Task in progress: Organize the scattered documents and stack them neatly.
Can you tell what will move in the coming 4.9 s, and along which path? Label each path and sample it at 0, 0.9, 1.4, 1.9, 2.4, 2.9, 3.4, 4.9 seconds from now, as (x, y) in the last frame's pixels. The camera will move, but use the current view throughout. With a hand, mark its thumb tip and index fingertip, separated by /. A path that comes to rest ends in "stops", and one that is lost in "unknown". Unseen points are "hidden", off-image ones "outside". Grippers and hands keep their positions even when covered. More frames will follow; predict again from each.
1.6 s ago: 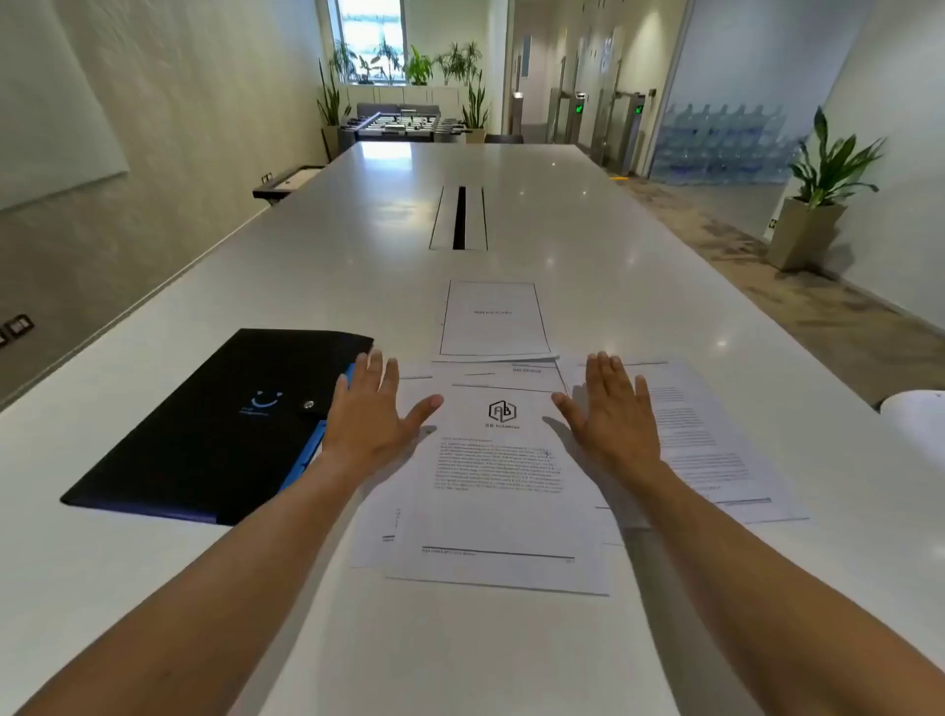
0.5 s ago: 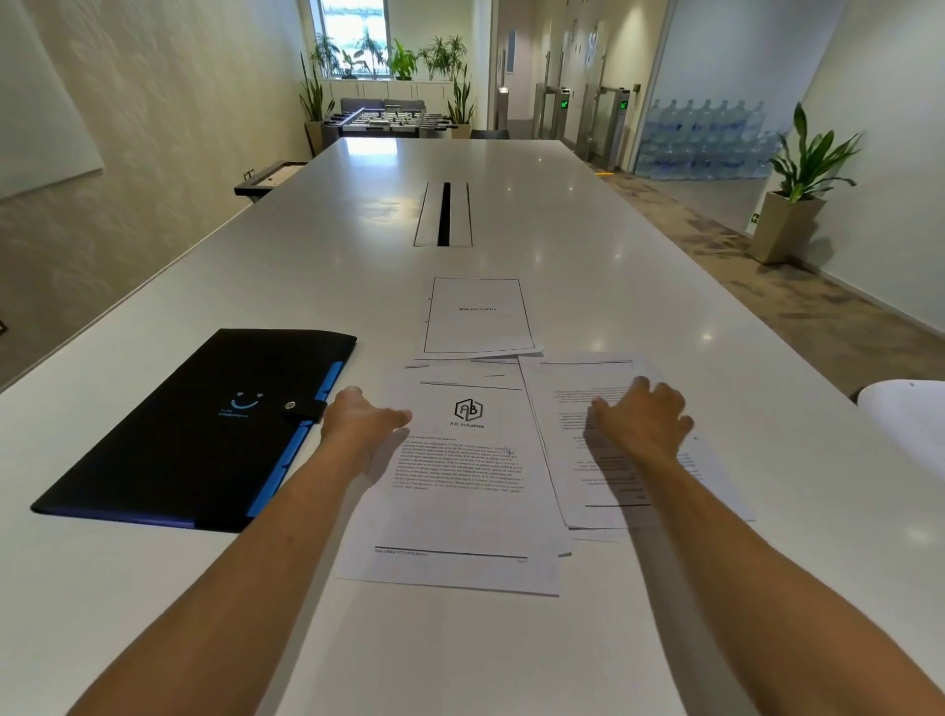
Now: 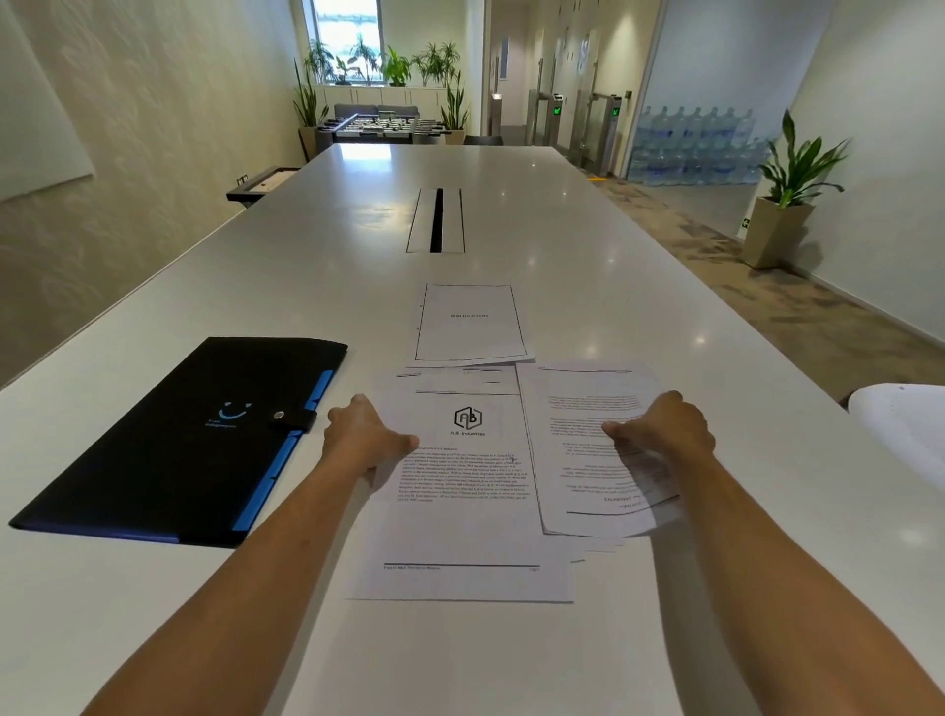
stack of printed white papers: (487, 472) (492, 472) (484, 473) (478, 478) (441, 468) (471, 265) (483, 333) (527, 358)
bordered bibliography title sheet: (470, 322) (470, 322) (470, 322) (470, 322) (470, 322) hidden hidden (444, 303)
left hand: (419, 440)/(368, 412) (435, 417)/(385, 394) (422, 414)/(380, 404) (438, 437)/(422, 412) (401, 411)/(394, 366) (408, 274)/(382, 230) (432, 297)/(407, 269) (444, 345)/(431, 333)
right hand: (602, 429)/(657, 418) (557, 450)/(587, 434) (528, 443)/(563, 429) (533, 446)/(553, 437) (526, 405)/(513, 415) (568, 253)/(586, 213) (539, 337)/(559, 290) (574, 392)/(586, 371)

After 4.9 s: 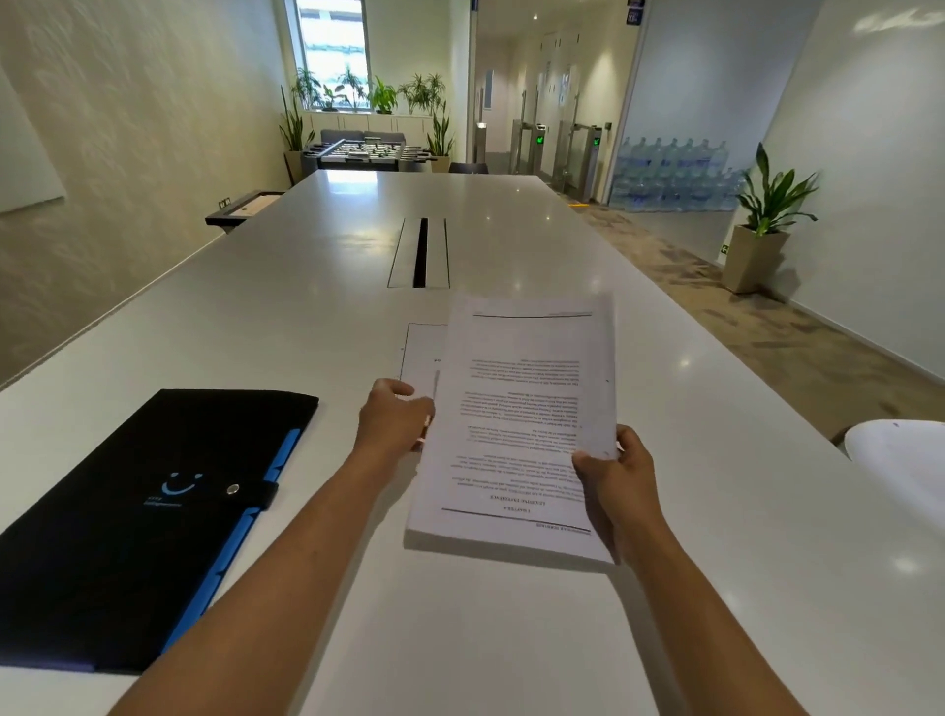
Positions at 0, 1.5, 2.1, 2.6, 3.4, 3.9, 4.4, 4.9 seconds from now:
stack of printed white papers: (520, 421) (482, 474) (476, 467) (447, 391) (454, 387) stops
bordered bibliography title sheet: (425, 366) (459, 361) (475, 442) (440, 370) (451, 387) stops
left hand: (426, 406)/(411, 391) (403, 417)/(376, 398) (415, 485)/(380, 465) (395, 395)/(376, 367) (379, 356)/(386, 350) (385, 324)/(332, 306) (349, 283)/(358, 283) (353, 288)/(357, 270)
right hand: (573, 462)/(586, 437) (553, 489)/(545, 464) (533, 467)/(536, 463) (520, 417)/(523, 397) (525, 404)/(531, 371) (533, 388)/(550, 360) (531, 388)/(547, 357) (546, 337)/(564, 294)

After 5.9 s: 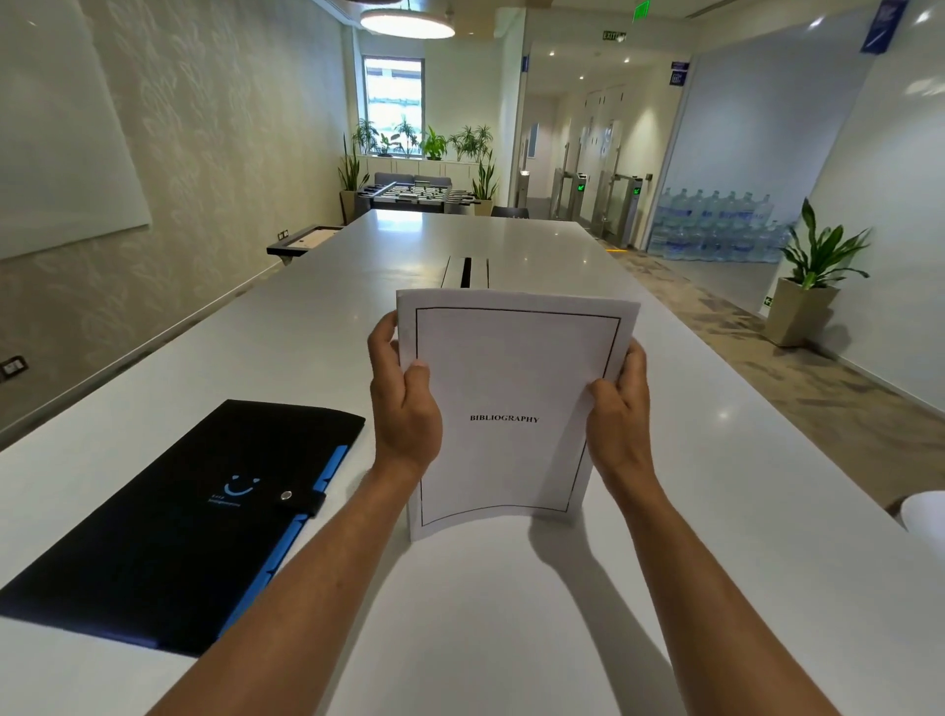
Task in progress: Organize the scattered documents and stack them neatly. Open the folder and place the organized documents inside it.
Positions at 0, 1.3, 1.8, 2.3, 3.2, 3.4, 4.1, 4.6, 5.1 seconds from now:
black folder with blue smiley: (192, 514) (192, 514) (192, 514) (192, 514) (192, 514) (220, 509) (226, 513) (239, 510) (249, 509)
stack of printed white papers: (505, 416) (508, 511) stops
bordered bibliography title sheet: (505, 416) (507, 500) stops
left hand: (418, 362)/(406, 313) (435, 511)/(425, 468) (434, 524)/(424, 477) (353, 505)/(348, 466) (322, 492)/(303, 467) (331, 507)/(307, 465) (352, 491)/(341, 461) (357, 483)/(367, 447) (358, 482)/(342, 427)
right hand: (594, 378)/(602, 329) (582, 526)/(584, 512) (580, 536)/(586, 535) (462, 500)/(465, 467) (330, 486)/(340, 479) (336, 486)/(344, 474) (377, 458)/(375, 449) (389, 452)/(389, 443) (399, 453)/(395, 440)

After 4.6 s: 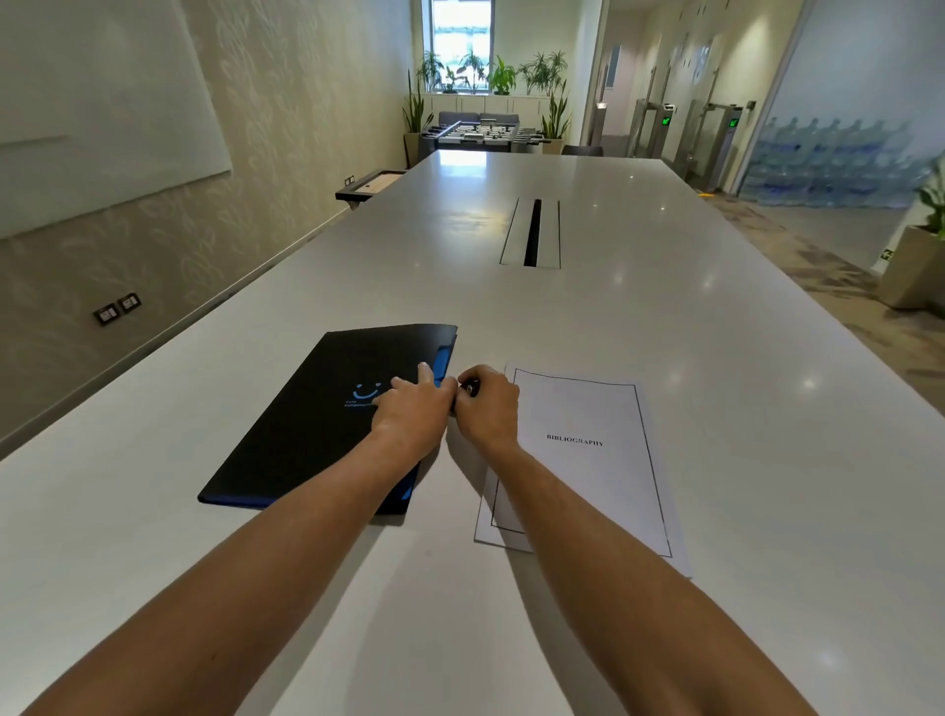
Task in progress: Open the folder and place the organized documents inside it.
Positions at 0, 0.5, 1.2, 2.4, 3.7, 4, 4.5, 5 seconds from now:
black folder with blue smiley: (343, 413) (354, 412) (361, 404) (379, 394) (412, 404) (404, 404) (392, 401) (393, 399)
left hand: (430, 413)/(440, 381) (431, 413)/(417, 360) (423, 393)/(410, 374) (397, 373)/(412, 304) (504, 440)/(469, 428) stops
right hand: (461, 386)/(461, 378) (471, 388)/(467, 375) (468, 377)/(463, 366) (474, 389)/(490, 365) (632, 426)/(658, 452) (619, 427)/(653, 441) (604, 421)/(656, 419) (631, 450)/(641, 441)

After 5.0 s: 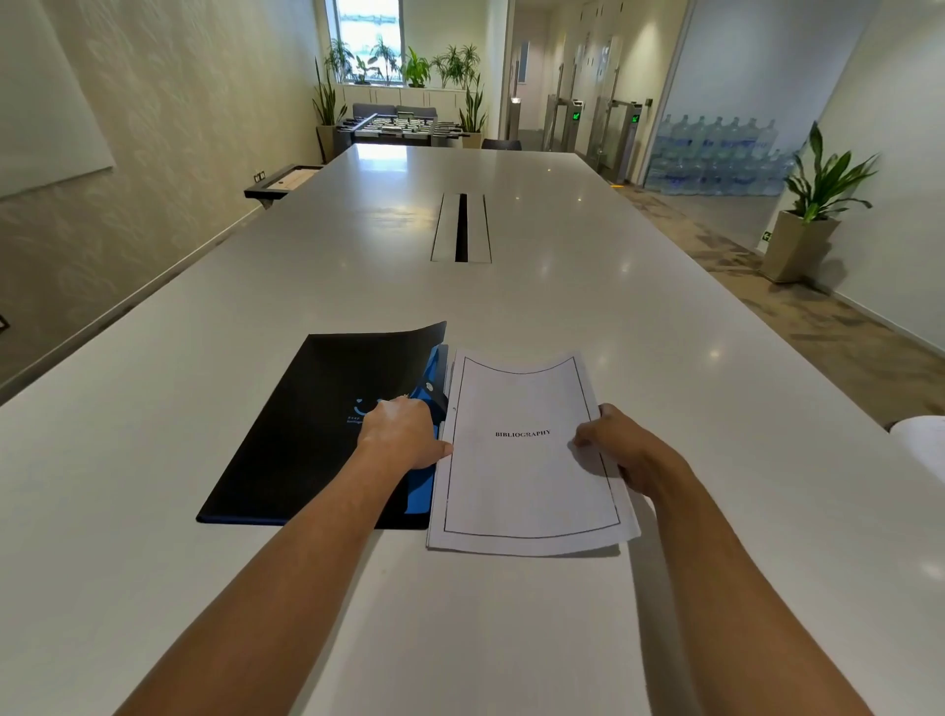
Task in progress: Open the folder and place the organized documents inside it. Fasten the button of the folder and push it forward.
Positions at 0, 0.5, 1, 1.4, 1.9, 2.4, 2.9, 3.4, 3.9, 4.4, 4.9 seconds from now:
black folder with blue smiley: (334, 424) (333, 424) (349, 426) (389, 436) (418, 443) (447, 450) (453, 453) (457, 451) (455, 452) (458, 450) (469, 438)
stack of printed white papers: (526, 447) (553, 401) (488, 403) (489, 415) (508, 394) (525, 375) hidden hidden hidden hidden hidden
bordered bibliography title sheet: (524, 438) (554, 390) (488, 390) (489, 404) hidden hidden hidden hidden hidden hidden hidden
left hand: (451, 443)/(413, 430) (407, 419)/(401, 413) (420, 398)/(419, 399) (467, 411)/(463, 404) unknown
right hand: (576, 437)/(583, 428) (613, 412)/(616, 384) (541, 383)/(547, 351) (505, 400)/(515, 369) unknown

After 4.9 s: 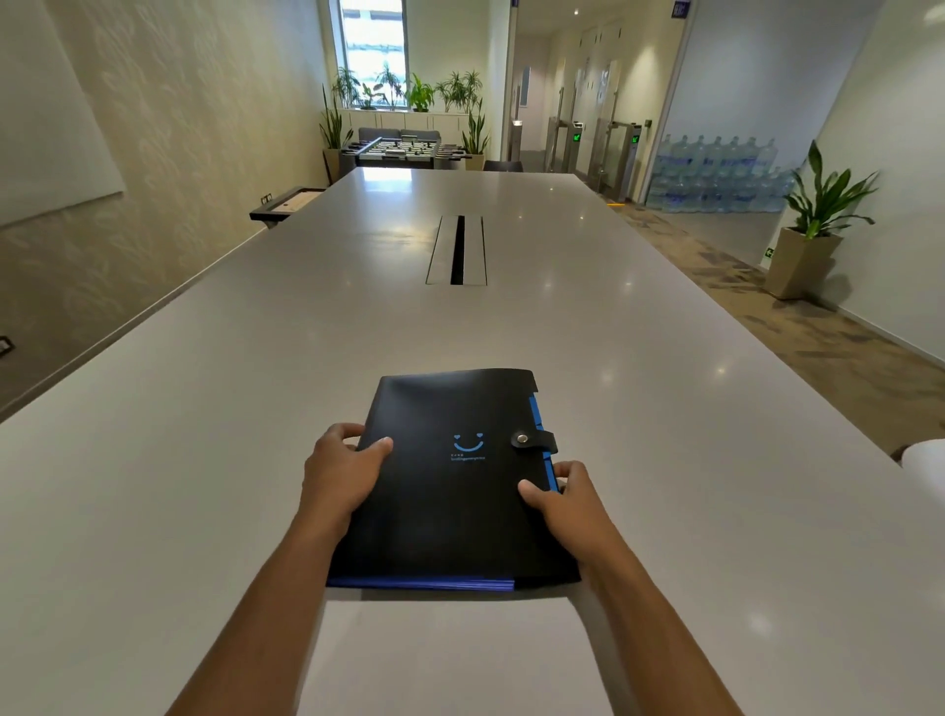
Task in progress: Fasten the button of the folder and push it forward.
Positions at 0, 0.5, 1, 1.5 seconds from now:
black folder with blue smiley: (453, 472) (410, 358) (385, 331) (379, 322)
left hand: (389, 437)/(367, 426) (333, 369)/(334, 357) (322, 344)/(326, 333) (321, 326)/(329, 319)
right hand: (521, 477)/(539, 470) (472, 371)/(489, 361) (430, 338)/(446, 330) (422, 327)/(439, 335)

